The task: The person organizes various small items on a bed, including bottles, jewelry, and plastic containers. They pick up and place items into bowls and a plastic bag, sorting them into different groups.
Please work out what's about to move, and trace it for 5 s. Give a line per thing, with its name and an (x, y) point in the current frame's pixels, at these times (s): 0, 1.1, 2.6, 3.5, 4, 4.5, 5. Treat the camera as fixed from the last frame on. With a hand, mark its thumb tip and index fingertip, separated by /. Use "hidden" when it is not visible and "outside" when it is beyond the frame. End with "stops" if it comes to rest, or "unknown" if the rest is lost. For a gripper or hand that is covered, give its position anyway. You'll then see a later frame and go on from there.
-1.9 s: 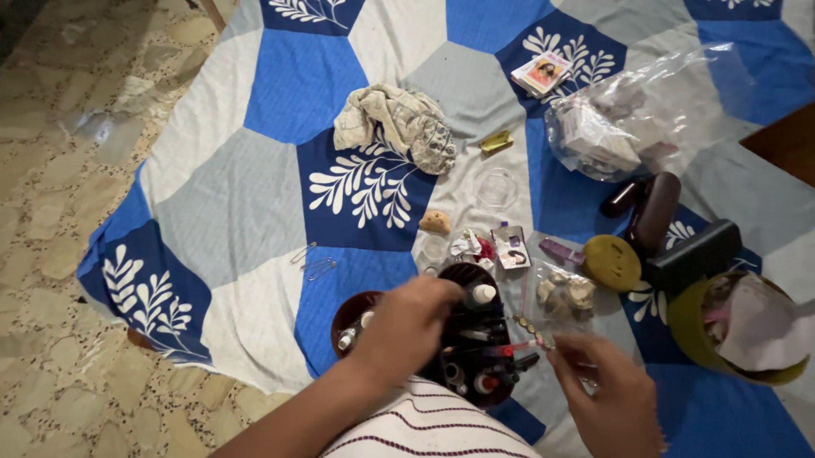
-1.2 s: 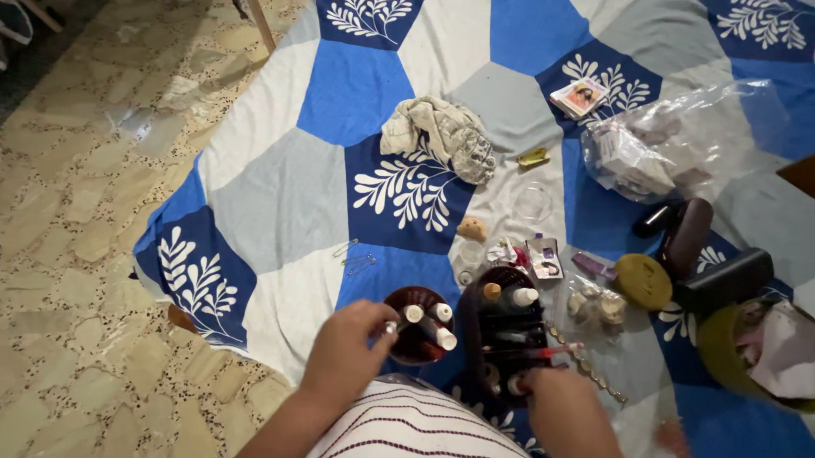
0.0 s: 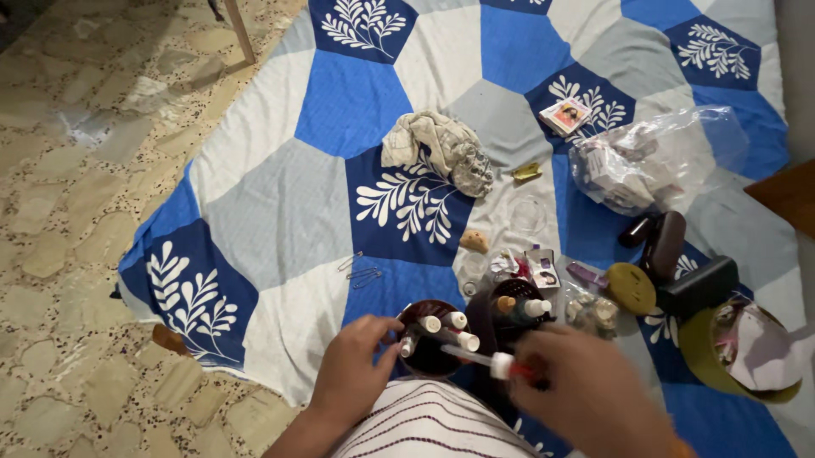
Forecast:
tube with white cap and red band: (481, 360) (466, 331) (468, 324) hidden hidden (451, 345) (451, 345)
small red-capped bottle: hidden (421, 349) (431, 269) (528, 328) stops
left hand: (398, 347)/(397, 329) (417, 350)/(413, 332) (456, 272)/(449, 256) (542, 335)/(534, 331) (523, 330)/(523, 322) (438, 341)/(437, 326) (431, 347)/(429, 333)
right hand: (512, 384)/(520, 362) (482, 341)/(486, 329) (488, 345)/(490, 336) (660, 361)/(663, 348) (592, 389)/(579, 369) (510, 363)/(502, 364) (504, 365)/(495, 366)

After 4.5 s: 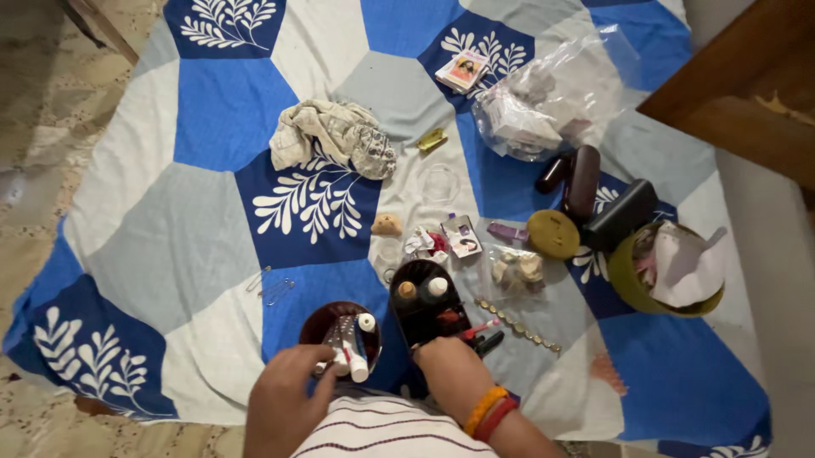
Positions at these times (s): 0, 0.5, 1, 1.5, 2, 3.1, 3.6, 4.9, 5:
slim black cosmetic stick: hidden hidden (574, 338) (529, 330) (491, 314) (471, 293) hidden hidden hidden
left hand: (334, 368)/(328, 353) (329, 376)/(323, 361) (338, 385)/(332, 371) (322, 406)/(312, 392) (364, 383)/(359, 363) (359, 373)/(355, 358) (357, 370)/(351, 355) (358, 393)/(349, 373) (360, 395)/(351, 375)
right hand: (429, 365)/(423, 366) (426, 366)/(419, 369) (554, 324)/(558, 314) (535, 345)/(540, 326) (505, 316)/(510, 301) (482, 293)/(480, 285) (454, 312)/(449, 307) (535, 335)/(542, 327) (517, 333)/(525, 328)

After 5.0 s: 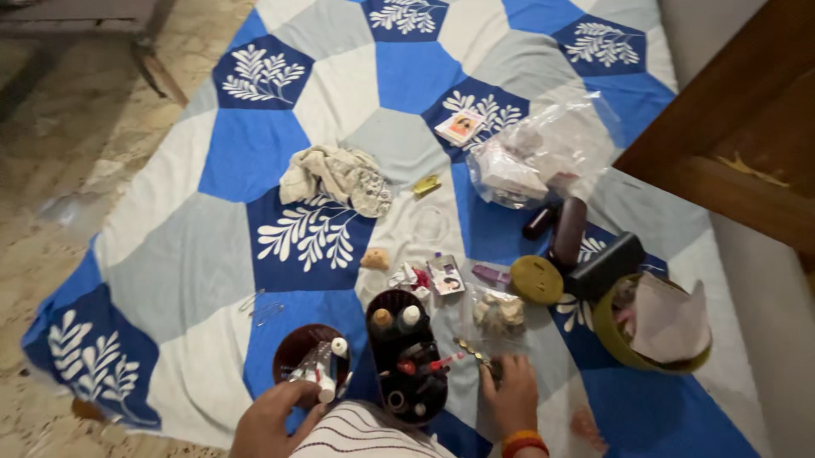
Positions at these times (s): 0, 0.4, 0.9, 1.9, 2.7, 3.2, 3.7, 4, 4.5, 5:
metal nail clipper: (495, 369) (478, 345) (444, 341) (452, 331) (442, 336) (435, 339) hidden hidden hidden hidden
left hand: (321, 409)/(315, 388) (323, 426)/(315, 407) (312, 423)/(303, 407) (267, 423)/(260, 409) (256, 417)/(250, 402) (251, 414)/(247, 399) (255, 409)/(251, 395) (256, 408)/(252, 391) (258, 382)/(253, 360) (274, 375)/(278, 343)
right hand: (487, 366)/(497, 362) (489, 351)/(490, 347) (444, 336)/(448, 335) (465, 322)/(468, 327) (421, 364)/(419, 346) (469, 305)/(468, 298) (408, 336)/(409, 325) (409, 358)/(394, 338) (393, 355)/(403, 359) (456, 399)/(472, 387)

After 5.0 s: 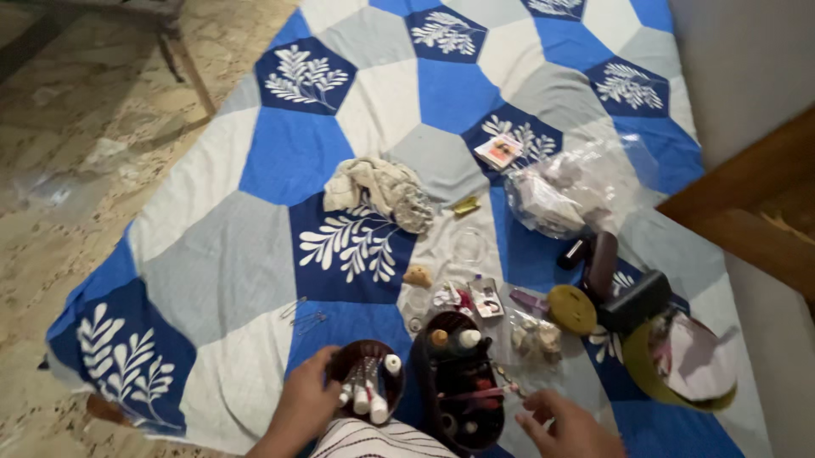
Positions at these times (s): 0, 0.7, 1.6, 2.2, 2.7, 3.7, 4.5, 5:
round maroon cup: (365, 379) (338, 358) (355, 359) stops
dark oval organizer basket: (461, 380) (452, 387) (459, 400) stops
white and purple card packet: (486, 298) (486, 298) (551, 332) (574, 419) (575, 417) hidden hidden hidden
left hand: (337, 379)/(339, 347) (327, 378)/(301, 350) (398, 419)/(389, 398) (465, 414)/(462, 390) (466, 455)/(473, 390) (424, 394)/(431, 377) (434, 388)/(431, 372) (403, 391)/(403, 376)
right hand: (514, 415)/(525, 405) (489, 426)/(474, 393) (560, 324)/(572, 301) (604, 442)/(599, 415) (624, 439)/(598, 420) (449, 426)/(446, 420) (444, 420)/(442, 424) (538, 327)/(539, 316)

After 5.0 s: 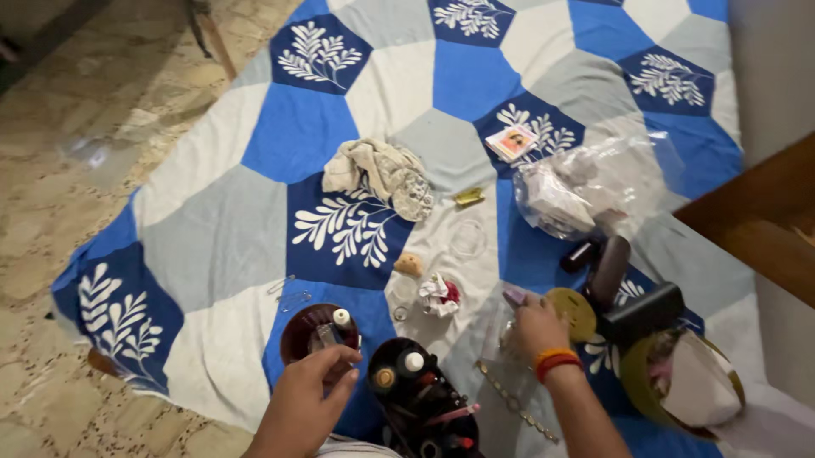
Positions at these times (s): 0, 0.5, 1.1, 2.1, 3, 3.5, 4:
purple blister strip: (516, 299) (505, 322) (425, 365) (392, 385) (411, 386) (253, 285) (302, 236)
left hand: (352, 374)/(355, 360) (384, 377)/(387, 353) (393, 395)/(418, 368) (275, 353)/(322, 379) (292, 354)/(326, 375) (157, 284)/(164, 287) (248, 327)/(244, 297)
right hand: (516, 325)/(519, 314) (517, 340)/(528, 330) (467, 384)/(469, 373) (423, 407)/(419, 413) (434, 410)/(434, 413) (451, 379)/(460, 374) (466, 384)/(473, 383)

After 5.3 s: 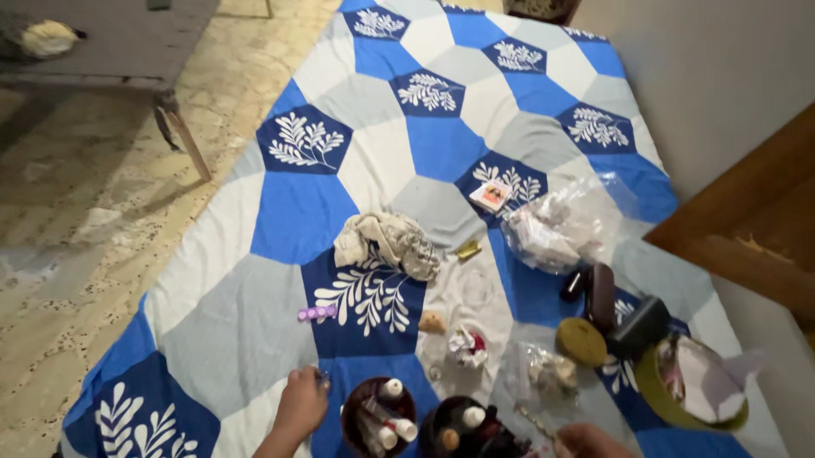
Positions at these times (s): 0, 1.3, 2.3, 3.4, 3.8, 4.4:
round maroon cup: (379, 416) (387, 359) (370, 356) (383, 359) stops
dark oval organizer basket: (469, 435) (469, 435) (489, 428) (490, 418) stops
small clear bag of trinkets: (548, 370) (548, 370) (548, 370) (548, 370) (546, 362) (558, 351)
left hand: (327, 376)/(316, 370) (365, 387)/(360, 361) (371, 338)/(385, 338) (368, 360)/(379, 365) (348, 386)/(359, 382) (319, 398)/(325, 396)
right hand: (552, 431)/(560, 425) (460, 373)/(457, 369) (513, 450)/(515, 439) (587, 436)/(589, 416) (562, 370)/(562, 351) (463, 363)/(463, 316)

